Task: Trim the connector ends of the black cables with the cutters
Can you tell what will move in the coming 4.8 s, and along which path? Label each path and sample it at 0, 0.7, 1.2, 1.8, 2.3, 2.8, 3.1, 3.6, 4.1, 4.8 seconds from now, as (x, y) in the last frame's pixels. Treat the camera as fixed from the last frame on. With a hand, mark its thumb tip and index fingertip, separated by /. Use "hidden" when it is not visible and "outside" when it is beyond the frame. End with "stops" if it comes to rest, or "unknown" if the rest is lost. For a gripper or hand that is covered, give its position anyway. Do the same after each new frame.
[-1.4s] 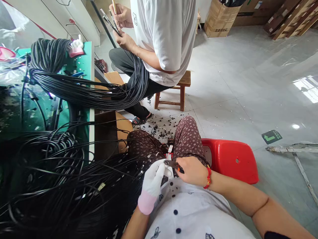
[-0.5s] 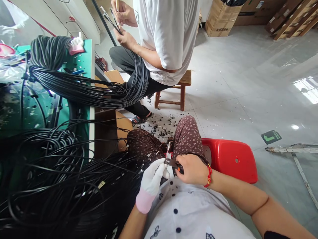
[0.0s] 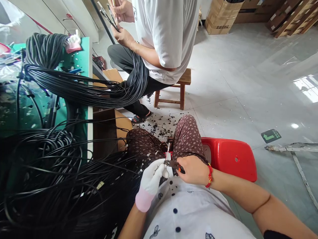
cutters with black and orange handles: (175, 165) (175, 164) (175, 165) (175, 166) (177, 163) (176, 166) (177, 167) (177, 166) (178, 169) (182, 157)
right hand: (178, 169)/(180, 168) (176, 169)/(177, 166) (176, 170)/(178, 165) (177, 169)/(180, 167) (177, 168)/(179, 166) (177, 170)/(180, 168) (178, 169)/(180, 169) (176, 172)/(178, 169) (179, 173)/(181, 171) (176, 162)/(176, 159)

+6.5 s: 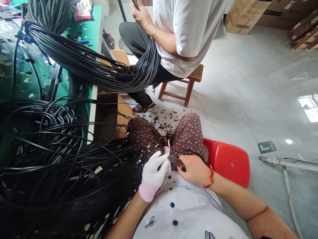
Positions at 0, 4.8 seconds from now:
cutters with black and orange handles: (178, 163) (242, 165)

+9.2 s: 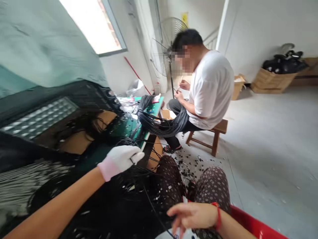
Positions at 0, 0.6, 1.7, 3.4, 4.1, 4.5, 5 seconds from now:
black cable with connector ends: (148, 196) (132, 172) (123, 182) hidden hidden outside (111, 186)
left hand: (142, 154)/(136, 161) (123, 160)/(107, 170) (121, 178)/(122, 178) unknown
right hand: (187, 226)/(169, 219) (143, 170)/(139, 186) (106, 169)/(106, 176) unknown

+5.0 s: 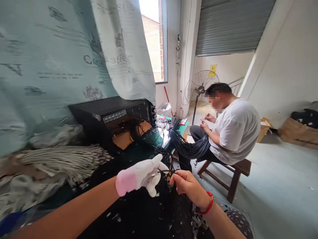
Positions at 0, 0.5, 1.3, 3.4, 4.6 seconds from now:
cutters with black and orange handles: hidden hidden hidden outside (221, 211)
black cable with connector ends: (168, 172) (183, 168) (208, 174) (215, 190) (204, 190)
left hand: (163, 155)/(168, 174) (182, 158)/(181, 161) (212, 166)/(209, 173) (220, 187)/(221, 186) (205, 196)/(206, 201)
right hand: (172, 175)/(171, 186) (185, 172)/(180, 177) (216, 175)/(207, 178) outside/(249, 223) (232, 226)/(216, 200)

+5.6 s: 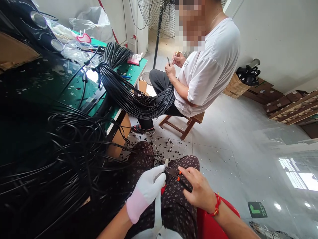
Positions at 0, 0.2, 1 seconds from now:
cutters with black and orange handles: (180, 177) (180, 176) (179, 165)
black cable with connector ends: (165, 168) (165, 168) (172, 174)
left hand: (165, 175)/(169, 180) (166, 174)/(168, 180) (172, 178)/(175, 180)
right hand: (188, 188)/(178, 168) (188, 187)/(177, 169) (175, 170)/(173, 163)

